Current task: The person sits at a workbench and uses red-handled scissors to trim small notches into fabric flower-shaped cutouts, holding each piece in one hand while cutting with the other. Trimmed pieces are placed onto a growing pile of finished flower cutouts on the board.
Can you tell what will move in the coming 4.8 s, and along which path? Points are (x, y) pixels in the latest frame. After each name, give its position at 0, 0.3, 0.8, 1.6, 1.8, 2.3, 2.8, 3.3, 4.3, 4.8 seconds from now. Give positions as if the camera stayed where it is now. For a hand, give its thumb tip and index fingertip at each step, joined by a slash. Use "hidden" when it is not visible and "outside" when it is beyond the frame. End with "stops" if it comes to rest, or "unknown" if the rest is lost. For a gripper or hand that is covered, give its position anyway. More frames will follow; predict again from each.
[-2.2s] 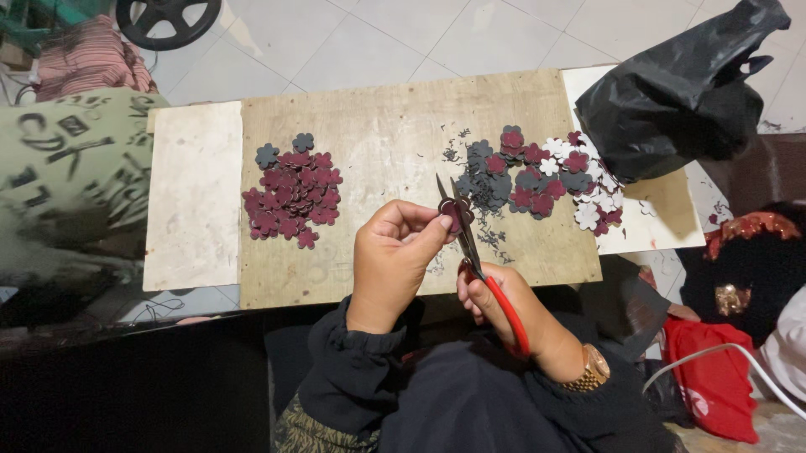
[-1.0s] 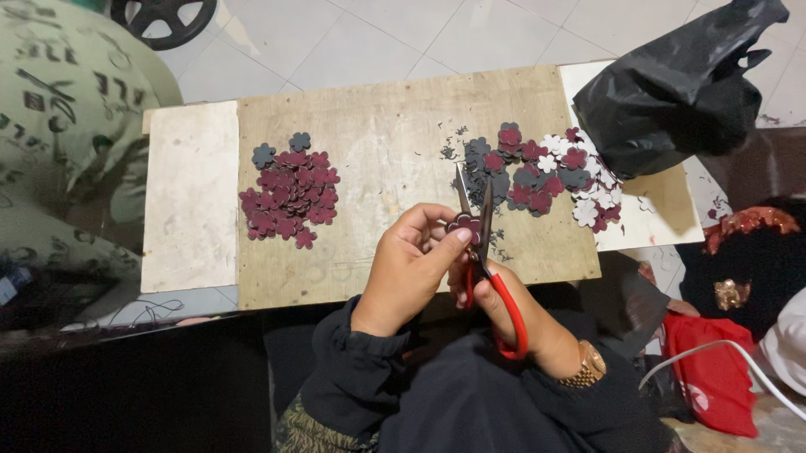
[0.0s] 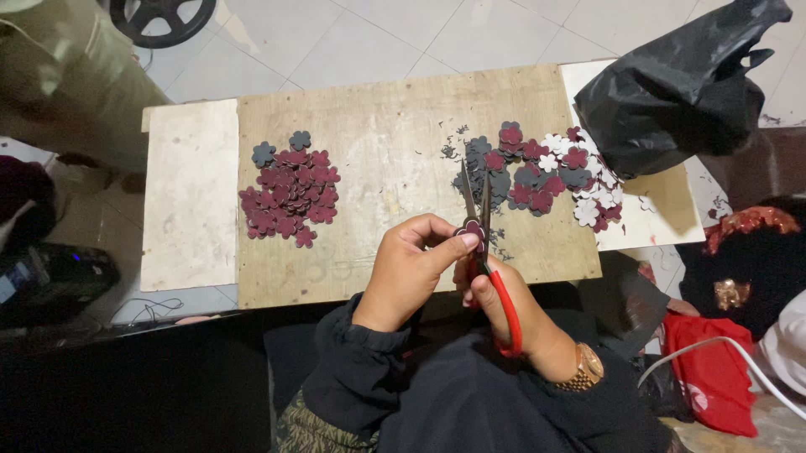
maroon fabric flower cutout: (470, 237) (470, 234) (464, 232) (456, 228) (452, 227) (447, 223) (441, 221) (445, 213) (457, 221) (458, 217)
left hand: (469, 238)/(462, 245) (468, 236)/(462, 243) (459, 231)/(457, 235) (449, 226)/(449, 228) (447, 225)/(446, 224) (441, 221)/(438, 218) (438, 220)/(439, 211) (440, 218)/(445, 208) (449, 225)/(444, 224) (447, 223)/(443, 216)
right hand: (480, 282)/(459, 280) (480, 280)/(461, 285) (479, 280)/(463, 287) (475, 277)/(466, 291) (474, 276)/(468, 292) (471, 273)/(470, 294) (464, 273)/(458, 280) (452, 291)/(449, 280) (452, 293)/(444, 276) (461, 300)/(444, 270)

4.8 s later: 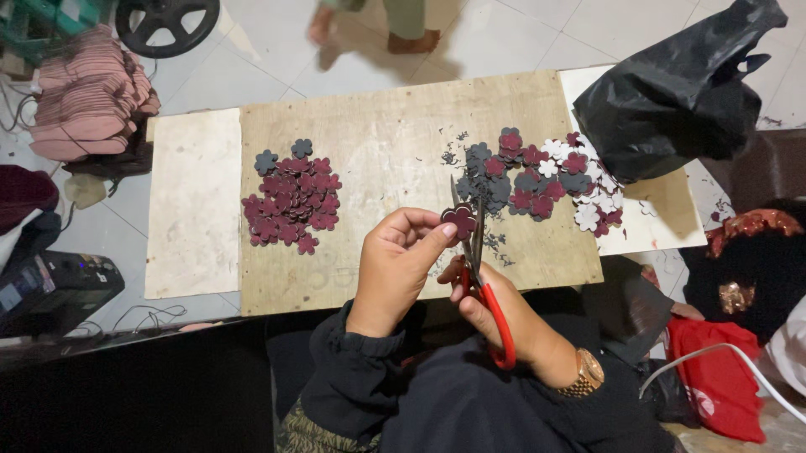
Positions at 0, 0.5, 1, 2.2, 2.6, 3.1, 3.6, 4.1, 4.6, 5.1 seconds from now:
maroon fabric flower cutout: (458, 223) (457, 227) (454, 227) (459, 221) (456, 221) (453, 220) (451, 222) (466, 233) (464, 233) (475, 240)
left hand: (447, 229)/(444, 223) (447, 234)/(442, 220) (451, 234)/(446, 226) (453, 229)/(446, 224) (448, 229)/(443, 223) (445, 226)/(441, 222) (443, 227)/(440, 223) (457, 238)/(452, 234) (456, 239)/(454, 228) (468, 236)/(466, 233)
right hand: (462, 306)/(445, 276) (461, 298)/(447, 281) (462, 304)/(446, 283) (476, 291)/(449, 278) (478, 295)/(458, 293) (475, 292)/(463, 300) (469, 288)/(464, 302) (479, 299)/(452, 286) (481, 298)/(448, 272) (489, 299)/(456, 287)

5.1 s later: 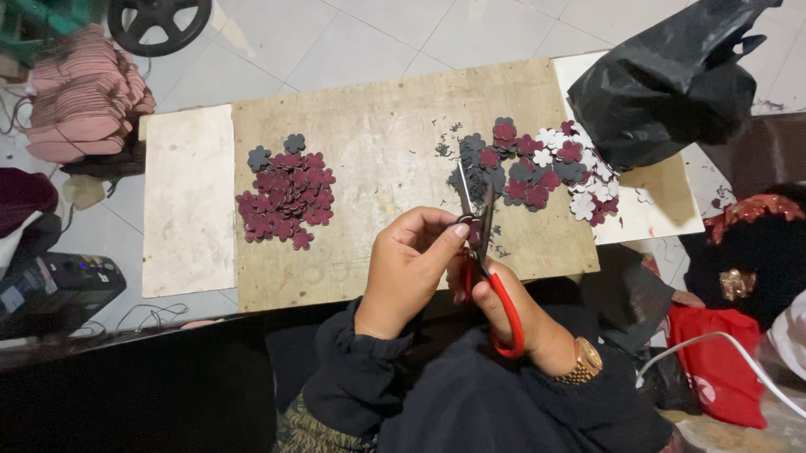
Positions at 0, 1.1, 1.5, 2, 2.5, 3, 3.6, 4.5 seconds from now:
maroon fabric flower cutout: (469, 232) (469, 237) (465, 235) (461, 234) (448, 231) (452, 231) (452, 231) (435, 222)
left hand: (461, 227)/(460, 225) (462, 237)/(457, 238) (458, 235)/(450, 235) (452, 233)/(440, 231) (442, 227)/(433, 219) (444, 226)/(452, 221) (444, 222)/(451, 220) (437, 226)/(431, 210)
right hand: (483, 290)/(451, 279) (478, 283)/(454, 276) (476, 283)/(457, 282) (476, 283)/(459, 285) (471, 278)/(461, 289) (471, 283)/(454, 282) (466, 276)/(459, 284) (464, 278)/(466, 293)

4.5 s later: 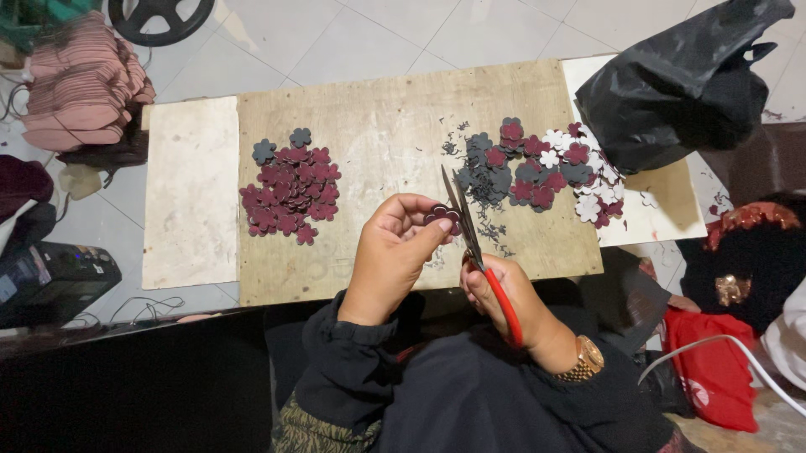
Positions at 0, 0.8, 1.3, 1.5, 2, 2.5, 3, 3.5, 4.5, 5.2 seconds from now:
maroon fabric flower cutout: (442, 220) (439, 217) (451, 217) (453, 214) (455, 211) (451, 211) (447, 213) (458, 225) (469, 235) (468, 232)
left hand: (444, 224)/(438, 208) (438, 223)/(437, 195) (444, 222)/(432, 192) (446, 221)/(428, 191) (449, 218)/(424, 189) (443, 216)/(420, 190) (438, 218)/(416, 193) (453, 230)/(436, 204) (466, 238)/(466, 234) (463, 231)/(461, 231)
right hand: (470, 277)/(470, 292) (454, 290)/(448, 280) (454, 289)/(449, 278) (458, 288)/(450, 275) (471, 282)/(455, 280) (471, 282)/(461, 288) (470, 280)/(464, 295) (474, 286)/(455, 286) (488, 284)/(459, 283) (484, 280)/(461, 278)

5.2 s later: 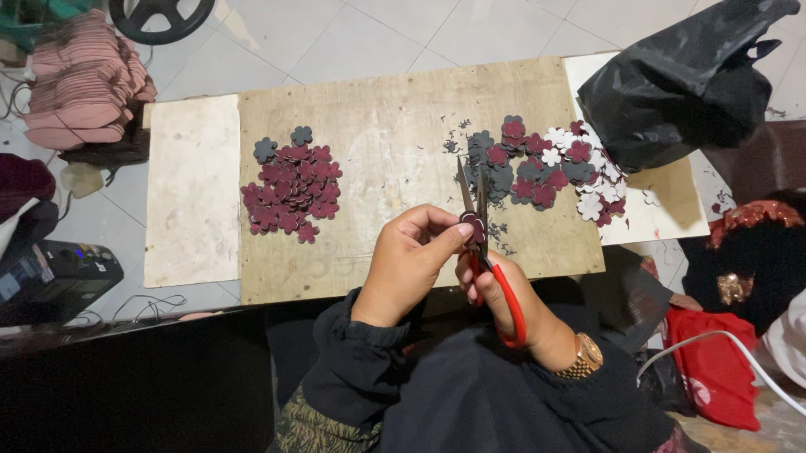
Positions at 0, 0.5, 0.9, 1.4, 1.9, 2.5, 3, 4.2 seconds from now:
maroon fabric flower cutout: (470, 230) (468, 232) (469, 231) (461, 228) (452, 224) (445, 215) (449, 215) (455, 213)
left hand: (465, 230)/(462, 230) (462, 226)/(461, 230) (461, 228)/(463, 231) (453, 222)/(452, 220) (446, 217)/(446, 216) (447, 220)/(450, 197) (443, 220)/(439, 199) (452, 217)/(437, 194)
right hand: (485, 278)/(463, 277) (485, 286)/(459, 283) (483, 280)/(463, 279) (479, 279)/(468, 288) (475, 268)/(471, 284) (463, 284)/(455, 277) (458, 300)/(448, 272) (480, 284)/(466, 287)

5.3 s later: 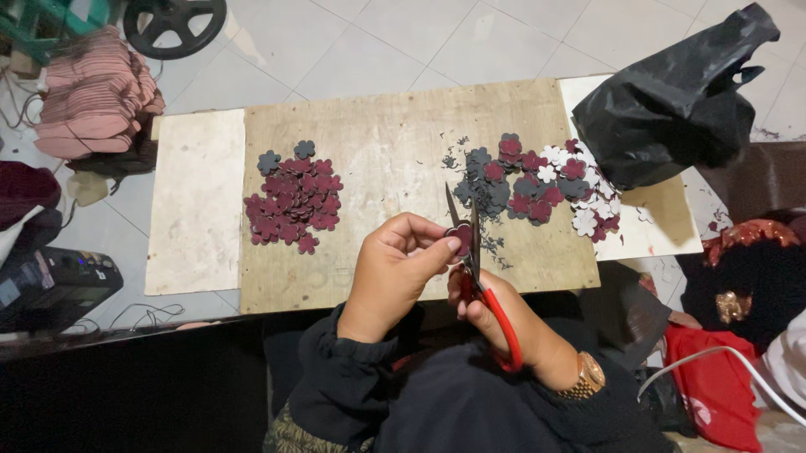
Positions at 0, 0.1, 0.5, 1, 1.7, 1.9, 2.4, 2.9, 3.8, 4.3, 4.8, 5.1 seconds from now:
maroon fabric flower cutout: (460, 239) (460, 240) (455, 241) (464, 250) (466, 260) (464, 260) (462, 256) (459, 254) (451, 252) (442, 238) stops
left hand: (451, 242)/(445, 238) (452, 242)/(445, 237) (451, 242)/(445, 234) (462, 247)/(460, 247) (462, 257)/(460, 254) (458, 257)/(458, 255) (457, 253)/(453, 253) (453, 250)/(451, 248) (445, 243)/(446, 241) (439, 240)/(437, 220) (435, 232)/(440, 218) (440, 236)/(423, 208)
right hand: (472, 309)/(452, 294) (475, 309)/(454, 298) (474, 307)/(455, 301) (484, 314)/(454, 301) (481, 312)/(449, 289) (480, 314)/(453, 299) (477, 306)/(453, 296) (475, 307)/(457, 300) (467, 298)/(466, 305) (464, 285)/(464, 299) (455, 307)/(450, 294) (455, 307)/(448, 295)

